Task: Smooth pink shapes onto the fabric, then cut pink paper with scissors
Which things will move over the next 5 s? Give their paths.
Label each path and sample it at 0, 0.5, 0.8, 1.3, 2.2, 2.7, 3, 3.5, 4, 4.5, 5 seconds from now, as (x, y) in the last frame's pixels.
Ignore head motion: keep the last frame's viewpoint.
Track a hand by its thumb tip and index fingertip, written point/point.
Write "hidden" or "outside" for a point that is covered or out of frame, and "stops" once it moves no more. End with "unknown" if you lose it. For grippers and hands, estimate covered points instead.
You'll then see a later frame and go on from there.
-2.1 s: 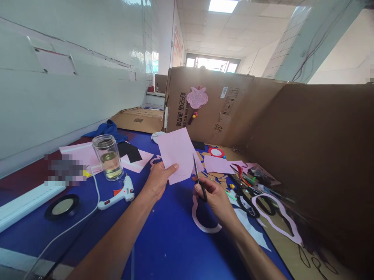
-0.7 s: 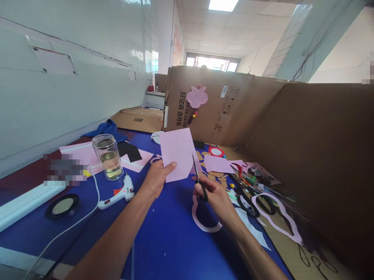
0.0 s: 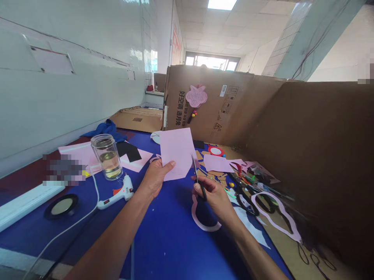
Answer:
pink paper sheet: (178, 153) (178, 153) (177, 154) (177, 154) (176, 155) (176, 156) (176, 156) (172, 162) stops
black-handled scissors: (198, 180) (198, 180) (198, 180) (198, 181) (197, 182) (197, 183) (197, 183) (196, 187) stops
left hand: (180, 161)/(179, 158) (180, 162)/(180, 158) (179, 161)/(179, 160) (178, 162)/(177, 161) (175, 163)/(174, 164) (175, 165)/(175, 165) (175, 165)/(174, 165) (173, 163)/(171, 160) stops
right hand: (193, 183)/(189, 179) (193, 183)/(189, 179) (193, 184)/(189, 179) (192, 186)/(189, 179) (192, 188)/(189, 183) (192, 189)/(189, 183) (192, 189)/(189, 183) (191, 195)/(189, 189) (191, 194)/(188, 189) stops

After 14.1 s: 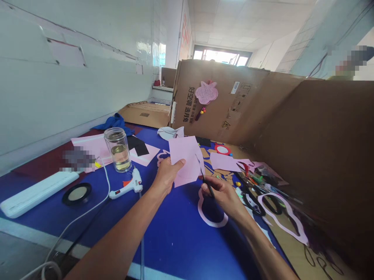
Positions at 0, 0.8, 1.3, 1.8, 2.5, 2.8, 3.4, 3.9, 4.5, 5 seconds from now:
left hand: (187, 159)/(186, 157) (189, 160)/(188, 158) (189, 161)/(188, 157) (188, 159)/(185, 154) (184, 156)/(180, 152) (184, 158)/(181, 153) (183, 158)/(180, 153) (187, 158)/(184, 154) (190, 159)/(186, 154) (193, 161)/(189, 155)
right hand: (200, 184)/(195, 179) (199, 185)/(198, 181) (201, 184)/(197, 180) (201, 186)/(196, 180) (202, 192)/(195, 184) (203, 193)/(195, 186) (201, 191)/(195, 185) (202, 188)/(193, 183) (203, 186)/(195, 184) (204, 185)/(196, 182)

